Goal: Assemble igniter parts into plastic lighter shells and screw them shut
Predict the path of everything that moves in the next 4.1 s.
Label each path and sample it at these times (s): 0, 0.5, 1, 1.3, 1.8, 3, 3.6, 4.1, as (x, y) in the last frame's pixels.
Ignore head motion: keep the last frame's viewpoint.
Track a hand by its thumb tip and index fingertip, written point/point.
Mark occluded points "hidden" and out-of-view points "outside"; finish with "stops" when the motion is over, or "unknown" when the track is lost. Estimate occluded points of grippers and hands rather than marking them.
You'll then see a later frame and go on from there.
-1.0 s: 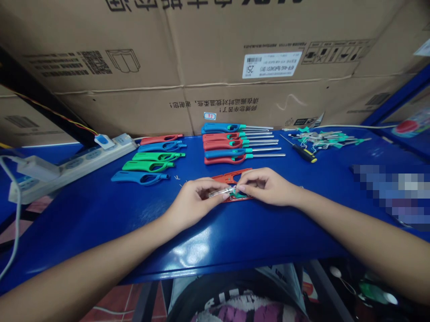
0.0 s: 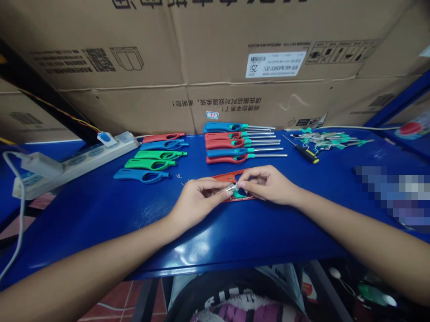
small clear and silver igniter part: (230, 188) (230, 185) (224, 198) (226, 197) (227, 198) (225, 200) stops
left hand: (233, 194)/(234, 187) (232, 191)/(233, 184) (226, 201)/(227, 199) (226, 201)/(228, 197) (224, 201)/(225, 201) (219, 202)/(223, 202) stops
right hand: (237, 186)/(239, 189) (236, 185)/(238, 188) (244, 166)/(243, 175) (243, 168)/(243, 175) (241, 172)/(241, 177) (247, 205)/(232, 202) (244, 203)/(231, 201) (243, 200)/(230, 196)

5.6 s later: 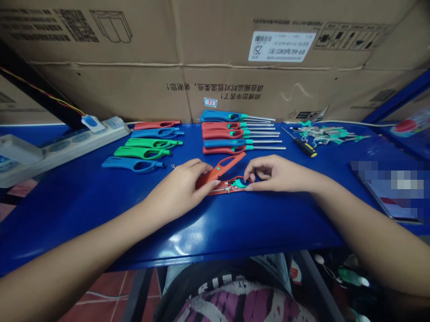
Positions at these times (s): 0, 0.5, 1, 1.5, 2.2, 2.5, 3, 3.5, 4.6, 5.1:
red lighter body with metal nozzle: (233, 186) (235, 187) (238, 187) (237, 188) (236, 189) (236, 190) (233, 181) (234, 173) (233, 184) (233, 176)
red lighter shell cover: (221, 169) (223, 175) (230, 178) (232, 183) (231, 184) (231, 184) (230, 179) (231, 170) (229, 181) (229, 174)
left hand: (218, 180)/(215, 176) (220, 185)/(219, 180) (224, 187)/(224, 175) (223, 190)/(227, 179) (222, 192)/(226, 181) (222, 194)/(226, 183) (222, 188)/(223, 178) (221, 180)/(223, 171) (226, 191)/(220, 183) (221, 184)/(218, 178)
right hand: (247, 190)/(246, 183) (251, 188)/(245, 190) (248, 180)/(237, 160) (243, 191)/(234, 178) (243, 191)/(234, 178) (242, 192)/(234, 179) (242, 185)/(237, 180) (245, 175)/(244, 172) (241, 190)/(232, 181) (245, 182)/(238, 173)

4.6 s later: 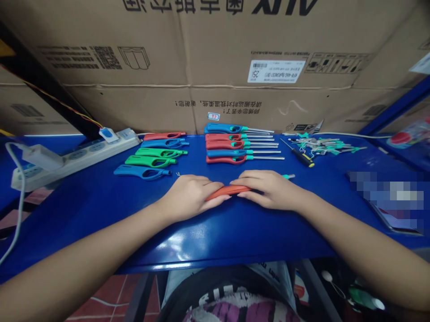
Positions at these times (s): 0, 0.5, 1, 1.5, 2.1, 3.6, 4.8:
red lighter body with metal nozzle: (234, 191) (234, 184) (232, 189) (223, 174) (229, 184) (234, 189) (243, 199)
red lighter shell cover: (230, 189) (230, 182) (229, 187) (219, 174) (225, 184) (228, 188) (239, 199)
black and yellow screwdriver: (302, 157) (302, 157) (302, 157) (302, 157) (302, 157) (302, 157) (244, 161)
left hand: (227, 198)/(222, 190) (222, 191)/(220, 185) (227, 197)/(227, 189) (216, 181)/(213, 180) (223, 191)/(221, 189) (217, 194)/(218, 186) (227, 208)/(232, 192)
right hand: (241, 197)/(233, 188) (245, 189)/(239, 181) (240, 191)/(237, 187) (259, 172)/(257, 158) (243, 185)/(242, 183) (256, 175)/(259, 171) (247, 164)/(246, 163)

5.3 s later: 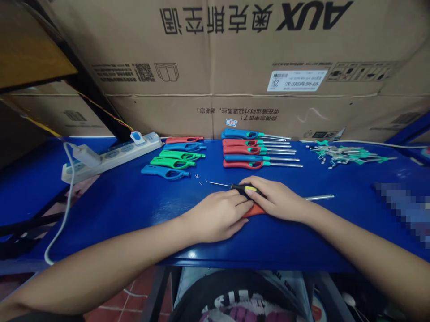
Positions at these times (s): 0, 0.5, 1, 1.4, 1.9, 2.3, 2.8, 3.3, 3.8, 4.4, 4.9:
red lighter body with metal nozzle: (256, 210) (256, 211) (275, 206) (274, 202) (274, 201) (275, 201) (273, 202) (267, 203) (266, 202) stops
red lighter shell cover: (254, 210) (254, 210) (271, 205) (270, 201) (271, 201) (272, 201) (271, 201) (266, 202) (265, 202) (266, 202) (262, 203)
black and yellow screwdriver: (245, 189) (244, 188) (278, 160) (284, 168) (283, 169) (291, 163) (287, 169) (289, 169) (286, 172) (283, 174) (278, 178)
left hand: (247, 221)/(252, 209) (246, 220)/(253, 211) (255, 217)/(265, 204) (254, 203)/(254, 188) (252, 200)/(254, 199) (253, 204)/(254, 205) (259, 213)/(261, 208) (253, 213)/(259, 197) (254, 213)/(256, 205) stops
right hand: (248, 192)/(239, 187) (247, 191)/(239, 187) (287, 151)/(283, 158) (290, 153)/(285, 161) (285, 157)/(282, 163) (276, 154)/(281, 160) (271, 174)/(272, 143) (273, 177)/(278, 149) (270, 182)/(274, 154) (271, 183)/(269, 145) (265, 193)/(264, 156)

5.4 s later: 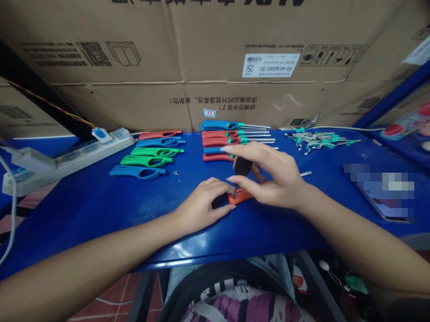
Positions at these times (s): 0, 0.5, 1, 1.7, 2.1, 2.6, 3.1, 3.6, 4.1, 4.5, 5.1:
red lighter body with metal nozzle: (243, 195) (249, 194) stops
black and yellow screwdriver: (243, 167) (242, 166) (255, 168) (245, 161) (248, 165) (244, 166) (248, 167) (250, 167) (245, 168) (249, 167) (245, 170)
left hand: (236, 206)/(238, 198) (236, 206)/(238, 198) (235, 207)/(240, 197) (237, 209)/(243, 191) stops
right hand: (237, 181)/(224, 150) (248, 169)/(226, 142) (242, 179)/(234, 149) (250, 162)/(232, 134) (247, 172)/(235, 149) (253, 165)/(230, 145) (247, 173)/(233, 151) (245, 174)/(234, 153) (256, 166)/(229, 151) (247, 174)/(236, 156) (250, 170)/(233, 158)

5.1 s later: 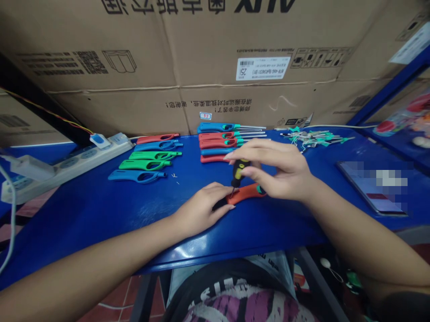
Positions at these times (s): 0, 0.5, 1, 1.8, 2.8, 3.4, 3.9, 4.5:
red lighter body with metal nozzle: (248, 192) (247, 193) (247, 193) (241, 196) (242, 194) (238, 188) (231, 171) (229, 171)
red lighter shell cover: (246, 192) (245, 193) (246, 193) (240, 196) (241, 194) (232, 188) (226, 171) (226, 171)
black and yellow screwdriver: (239, 170) (238, 168) (242, 166) (241, 172) (250, 172) (305, 124) (287, 147) (291, 152)
left hand: (235, 207)/(240, 193) (235, 207)/(240, 192) (235, 207)/(240, 192) (235, 206)/(238, 200) (233, 208)/(237, 194) (220, 195)/(225, 185) (216, 177)/(220, 171) (216, 176)/(221, 165)
right hand: (244, 170)/(227, 159) (242, 170)/(228, 154) (234, 174)/(235, 155) (232, 179)/(230, 158) (235, 182)/(239, 169) (296, 123)/(294, 126) (288, 154)/(279, 150) (245, 164)/(236, 153)

